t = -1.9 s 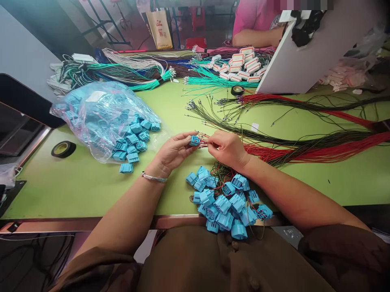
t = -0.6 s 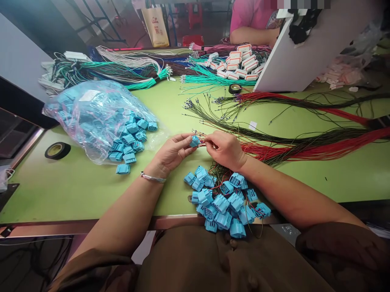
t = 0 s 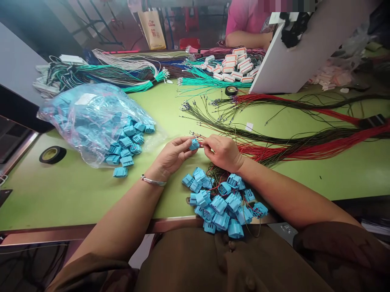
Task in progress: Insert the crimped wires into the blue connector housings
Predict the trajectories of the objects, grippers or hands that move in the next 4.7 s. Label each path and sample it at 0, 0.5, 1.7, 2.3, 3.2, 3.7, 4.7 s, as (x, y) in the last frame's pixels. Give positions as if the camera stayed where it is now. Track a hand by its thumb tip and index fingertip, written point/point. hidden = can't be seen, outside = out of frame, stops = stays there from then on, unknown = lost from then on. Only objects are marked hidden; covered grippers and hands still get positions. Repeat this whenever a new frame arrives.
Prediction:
red crimped wire: (202, 146) (211, 144) hidden (208, 145) hidden hidden hidden
dark crimped wire: hidden (217, 128) (203, 145) hidden hidden hidden hidden
dark crimped wire: hidden hidden hidden (187, 110) (203, 141) stops
right hand: (205, 144)/(203, 146) (218, 124)/(215, 122) (205, 147)/(203, 149) (188, 119)/(187, 116) (207, 144)/(205, 145) (207, 144)/(208, 149) (206, 146)/(203, 147)

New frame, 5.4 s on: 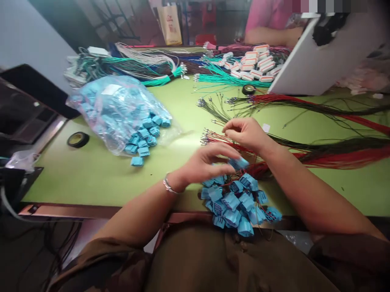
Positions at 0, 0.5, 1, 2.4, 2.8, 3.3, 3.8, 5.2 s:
blue connector housing: (239, 163) (256, 178) stops
blue connector housing: hidden hidden (159, 134) (210, 139) (210, 138) (212, 139) (208, 136) (206, 138)
red crimped wire: hidden (209, 141) (212, 140) (216, 141) (219, 142) (221, 141) stops
left hand: (240, 174)/(243, 164) (169, 125)/(169, 121) (163, 137)/(162, 132) (209, 139)/(209, 132) (208, 138)/(209, 132) (214, 141)/(211, 134) (208, 135)/(208, 130) (207, 137)/(208, 131)
right hand: (226, 133)/(220, 136) (212, 144)/(213, 145) (214, 141)/(213, 144) (217, 140)/(219, 146) (222, 137)/(217, 139) (219, 142)/(219, 145) (225, 125)/(223, 129) (196, 119)/(195, 122)

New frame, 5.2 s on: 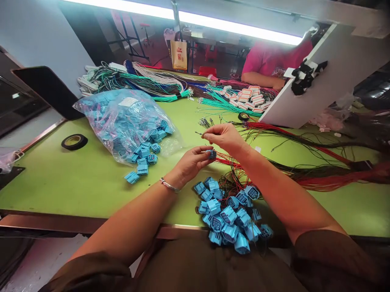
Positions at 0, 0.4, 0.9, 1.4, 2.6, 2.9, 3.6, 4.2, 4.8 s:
blue connector housing: (212, 154) (211, 154) (213, 156) (213, 156) (205, 175) stops
blue connector housing: hidden hidden hidden hidden hidden hidden (201, 147) (209, 150) (213, 155)
dark crimped wire: (202, 135) (219, 154) (220, 156) (219, 157) hidden hidden hidden hidden hidden
left hand: (212, 153)/(212, 148) (210, 153)/(214, 148) (215, 154)/(215, 150) (217, 155)/(215, 151) (166, 149)/(164, 151) (162, 151)/(164, 151) (205, 144)/(202, 142) (208, 150)/(211, 145) (213, 153)/(214, 148)
right hand: (205, 136)/(203, 139) (220, 158)/(218, 161) (219, 159)/(220, 164) (219, 159)/(219, 163) (217, 155)/(216, 158) (227, 144)/(224, 146) (223, 149)/(222, 149) (217, 152)/(214, 155) (218, 158)/(219, 162)

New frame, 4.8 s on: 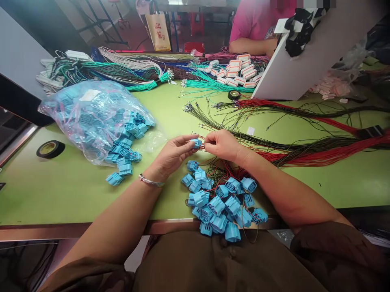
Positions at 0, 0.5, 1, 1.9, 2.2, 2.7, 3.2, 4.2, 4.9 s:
red crimped wire: (203, 145) (205, 145) (203, 146) (212, 147) (209, 146) (210, 149) hidden hidden hidden
dark crimped wire: hidden hidden hidden hidden (200, 111) (176, 110) (203, 142) (204, 145) hidden
left hand: (196, 142)/(197, 136) (196, 141)/(196, 136) (198, 143)/(198, 136) (197, 141)/(197, 137) (196, 141)/(197, 137) (197, 142)/(197, 138) (195, 141)/(197, 136) (199, 143)/(199, 139) (251, 222)/(253, 210)
right hand: (204, 146)/(207, 150) (206, 145)/(205, 145) (204, 144)/(207, 146) (204, 113)/(207, 115) (200, 112)/(202, 115) (176, 112)/(174, 116) (205, 143)/(204, 146) (208, 147)/(206, 150) (200, 150)/(200, 152)

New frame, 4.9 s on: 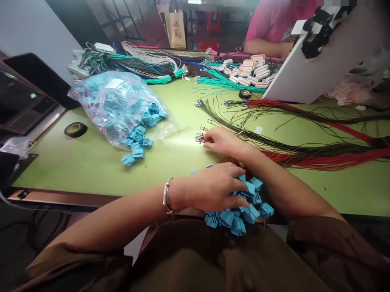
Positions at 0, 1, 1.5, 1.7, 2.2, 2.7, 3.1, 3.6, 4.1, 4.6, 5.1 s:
blue connector housing: hidden (168, 137) (198, 135) (196, 136) (202, 138) (201, 137) (204, 141) (202, 137) stops
red crimped wire: hidden (205, 138) (207, 136) (205, 138) (209, 140) (212, 140) (214, 139) (216, 139) (218, 141) (216, 142) hidden
dark crimped wire: hidden hidden hidden hidden hidden hidden hidden hidden (231, 111) (194, 118) (208, 136)
left hand: (250, 208)/(253, 199) (168, 134)/(168, 130) (196, 133)/(199, 129) (195, 133)/(200, 128) (201, 139)/(203, 131) (202, 135)/(202, 130) (207, 139)/(205, 133) (202, 133)/(202, 130) stops
right hand: (207, 143)/(207, 145) (206, 139)/(205, 143) (208, 138)/(207, 143) (208, 140)/(207, 146) (210, 142)/(215, 145) (208, 136)/(209, 141) (209, 141)/(208, 144) (225, 122)/(225, 122) (235, 114)/(232, 117) (196, 117)/(195, 123) (209, 137)/(210, 143)

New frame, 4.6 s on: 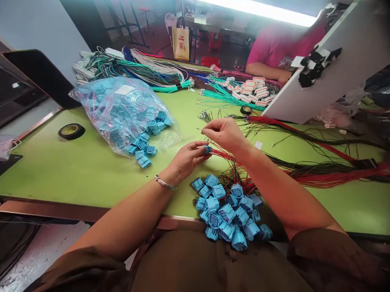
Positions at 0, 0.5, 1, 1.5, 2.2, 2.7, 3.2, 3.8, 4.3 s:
blue connector housing: (208, 150) (206, 149) (207, 150) (208, 150) (209, 153) (230, 192) stops
dark crimped wire: (202, 131) (214, 148) (214, 150) (213, 149) hidden hidden hidden hidden hidden
left hand: (208, 147)/(208, 143) (207, 147)/(208, 143) (209, 148)/(209, 144) (213, 151)/(210, 147) (214, 152)/(212, 149) (207, 158)/(207, 159) (162, 147)/(162, 146) (202, 144)/(207, 144) (202, 144)/(206, 143)
right hand: (204, 130)/(202, 136) (215, 150)/(215, 155) (216, 152)/(216, 159) (213, 151)/(213, 159) (214, 157)/(214, 159) (216, 148)/(214, 151) (214, 150)/(213, 153) (214, 149)/(214, 151) (218, 151)/(217, 153)

